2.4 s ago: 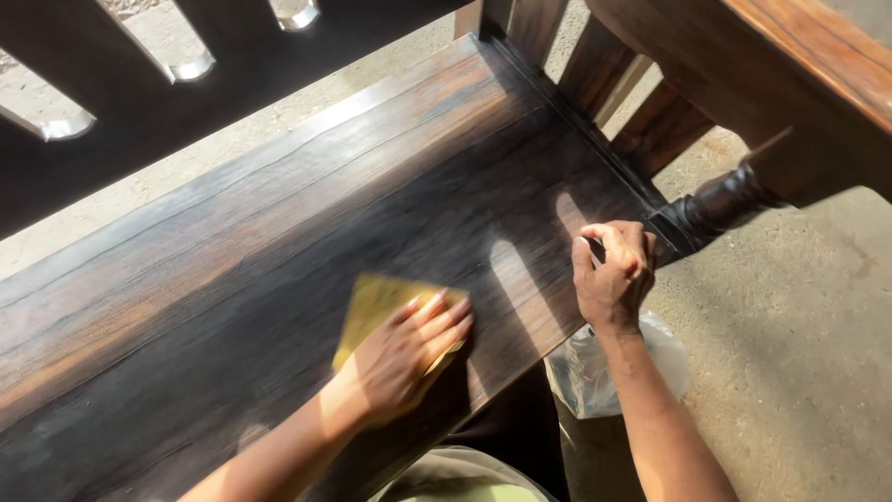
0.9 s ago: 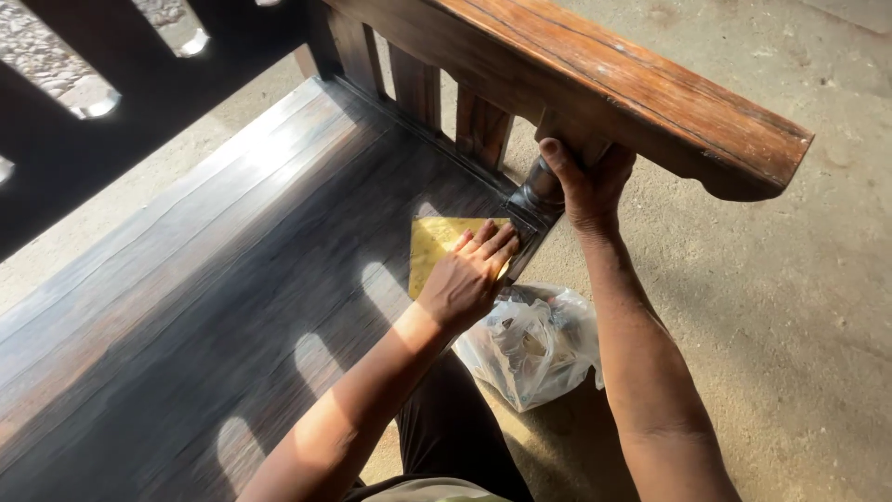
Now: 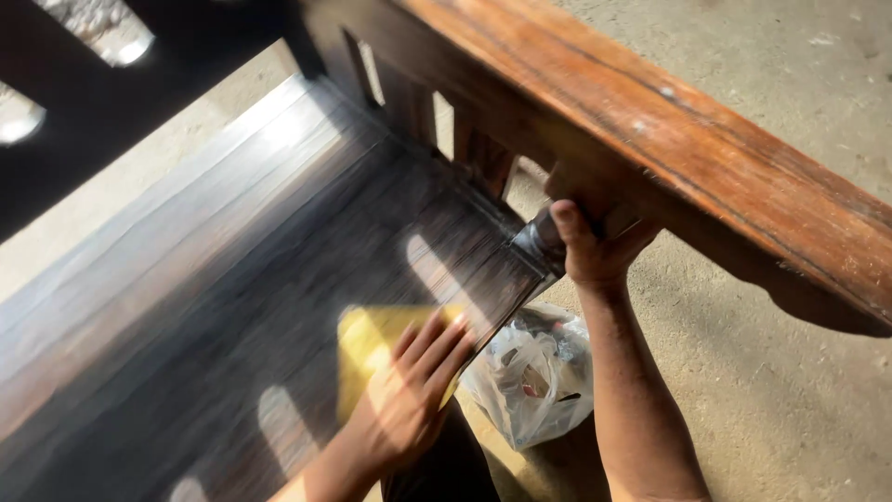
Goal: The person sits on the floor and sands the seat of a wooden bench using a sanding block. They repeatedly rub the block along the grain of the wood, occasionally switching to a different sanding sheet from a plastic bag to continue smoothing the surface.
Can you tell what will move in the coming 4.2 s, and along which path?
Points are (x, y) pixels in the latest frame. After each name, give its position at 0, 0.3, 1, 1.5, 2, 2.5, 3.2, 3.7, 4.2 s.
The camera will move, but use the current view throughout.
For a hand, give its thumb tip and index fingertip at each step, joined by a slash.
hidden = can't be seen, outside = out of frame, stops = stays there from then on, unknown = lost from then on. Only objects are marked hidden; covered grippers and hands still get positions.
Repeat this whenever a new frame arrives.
large yellow sandpaper sheet: (390, 354) (440, 319) (444, 278) (369, 342) (289, 441) (425, 252) (419, 252) (364, 284) (303, 394)
left hand: (455, 381)/(473, 327) (486, 368)/(504, 324) (485, 334)/(499, 293) (412, 393)/(429, 349) (348, 484)/(351, 429) (463, 277)/(470, 246) (458, 285)/(468, 246) (406, 314)/(420, 278) (354, 421)/(365, 372)
right hand: (556, 209)/(600, 160) (560, 214)/(600, 170) (561, 179)/(662, 118) (557, 183)/(661, 125) (547, 190)/(641, 127) (554, 191)/(657, 123) (551, 202)/(648, 137) (547, 203)/(638, 135) (548, 211)/(639, 142)

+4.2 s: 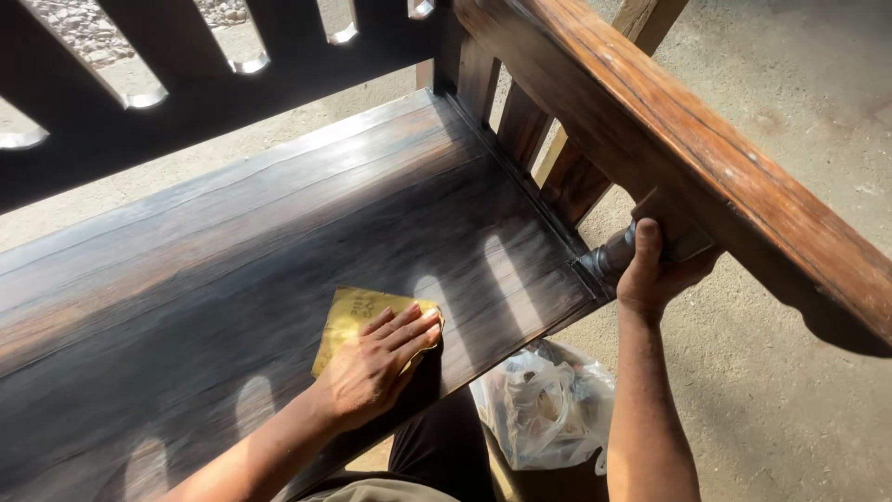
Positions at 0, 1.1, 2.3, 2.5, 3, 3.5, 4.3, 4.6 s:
large yellow sandpaper sheet: (371, 329) (502, 241) (358, 378) (447, 280) (449, 265) stops
left hand: (426, 351)/(445, 316) (539, 268)/(555, 243) (410, 413)/(440, 374) (500, 331)/(513, 282) (502, 415)/(497, 430) (486, 400)/(483, 369) (512, 409)/(508, 381) (506, 412)/(500, 383)
right hand: (645, 223)/(725, 196) (648, 219)/(730, 194) (634, 356)/(633, 359) (560, 414)/(568, 416) (481, 468)/(481, 454) (591, 358)/(587, 344) (532, 405)/(542, 392) (555, 390)/(558, 387)

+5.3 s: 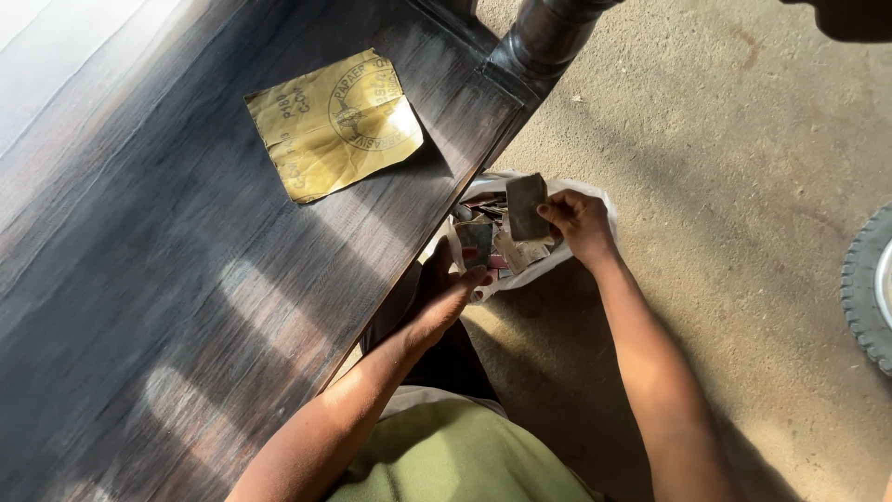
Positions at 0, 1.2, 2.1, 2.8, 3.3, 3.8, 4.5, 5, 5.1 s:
large yellow sandpaper sheet: (334, 124) (334, 124) (611, 262) hidden hidden hidden hidden hidden hidden
small worn sandpaper piece: (527, 208) (358, 236) (241, 253) (209, 251) (339, 342) (236, 384) (161, 400) (353, 163) (245, 282)
white plastic bag of sandpaper: (519, 237) (434, 305) (434, 305) (496, 262) (486, 323) stops
left hand: (485, 267)/(476, 249) (325, 246)/(351, 240) (261, 242)/(294, 240) (240, 246)/(264, 245) (384, 336)/(419, 364) outside outside outside outside
right hand: (539, 213)/(540, 211) (434, 179)/(433, 175) (639, 274)/(633, 256) (531, 226)/(551, 215) (333, 347)/(339, 340) (235, 411)/(189, 364) (172, 390)/(114, 372) (320, 167)/(298, 134) (234, 279)/(192, 249)

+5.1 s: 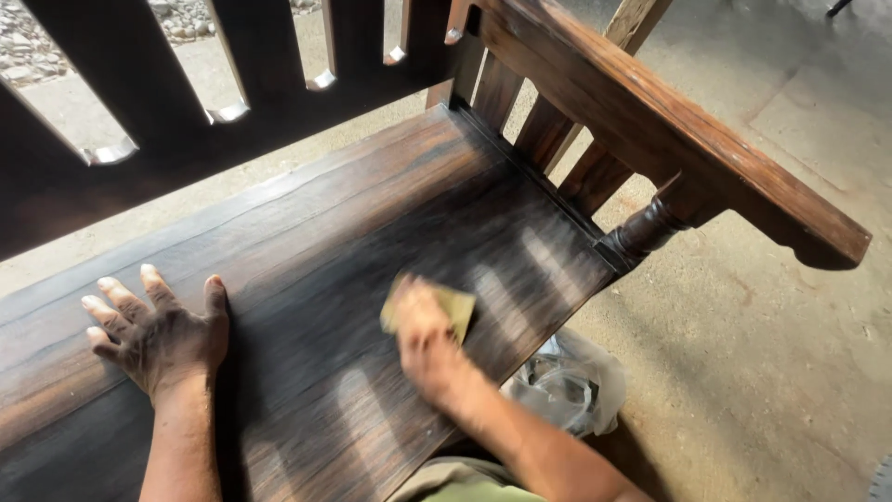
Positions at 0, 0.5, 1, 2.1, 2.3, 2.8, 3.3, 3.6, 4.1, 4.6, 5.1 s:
small worn sandpaper piece: (432, 310) (474, 264) (452, 270) (485, 217) (529, 193) (519, 190) (471, 212) (568, 231) (540, 206) (524, 192) (542, 201)
right hand: (422, 307)/(413, 280) (461, 266)/(459, 242) (445, 266)/(438, 245) (461, 209)/(453, 188) (493, 193)/(496, 183) (487, 190)/(483, 173) (445, 221)/(449, 209) (543, 239)/(539, 212) (515, 213)/(510, 190) (501, 197)/(497, 176) (513, 206)/(512, 182)

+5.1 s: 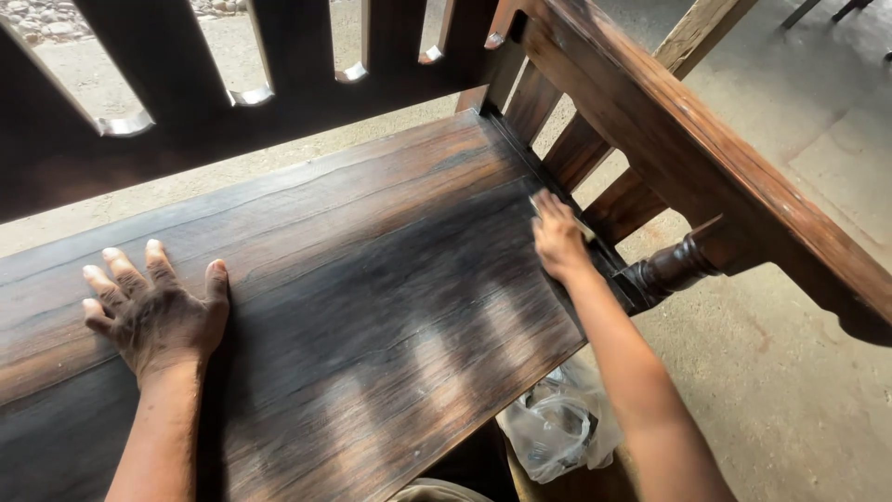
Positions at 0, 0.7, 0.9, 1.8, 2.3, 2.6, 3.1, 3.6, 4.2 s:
small worn sandpaper piece: (566, 220) (601, 263) (481, 316) (586, 291) (567, 301) (578, 251) (591, 258) (567, 232) (556, 233)
left hand: (214, 266)/(146, 244) (206, 270)/(136, 248) (210, 272)/(143, 248) (215, 272)/(146, 250) (213, 271)/(147, 249) (215, 267)/(147, 245) (218, 262)/(149, 242) (224, 264)/(157, 242) (233, 249)/(168, 223)
right hand: (535, 221)/(538, 196) (566, 255)/(569, 234) (469, 324)/(461, 285) (558, 288)/(565, 269) (542, 291)/(551, 274) (557, 244)/(559, 234) (564, 254)/(566, 232) (539, 232)/(538, 209) (525, 229)/(534, 199)

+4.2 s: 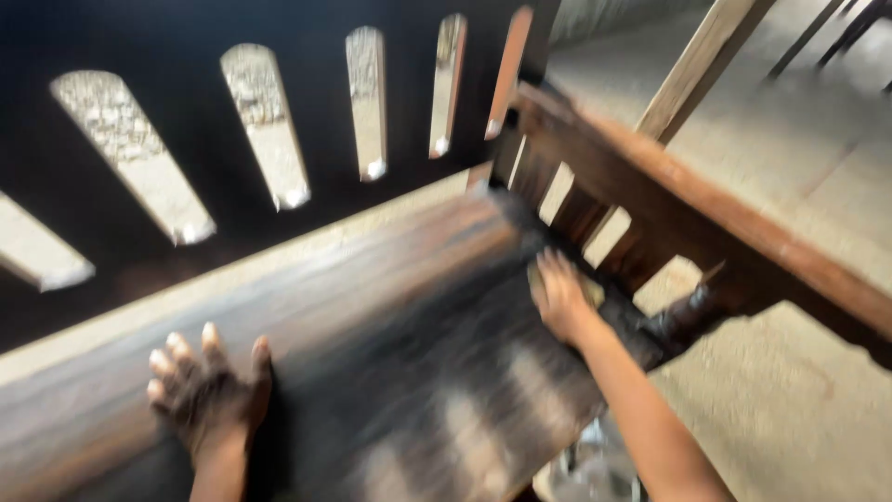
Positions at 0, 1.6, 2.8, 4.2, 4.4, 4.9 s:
small worn sandpaper piece: (566, 286) (496, 244) (535, 247) (423, 272) (511, 223) (458, 243)
left hand: (260, 345)/(201, 328) (249, 368)/(179, 355) (252, 357)/(193, 343) stops
right hand: (535, 286)/(539, 256) (473, 250)/(478, 240) (496, 237)/(502, 222) (395, 283)/(394, 256) (470, 222)/(470, 214) (427, 250)/(424, 228)

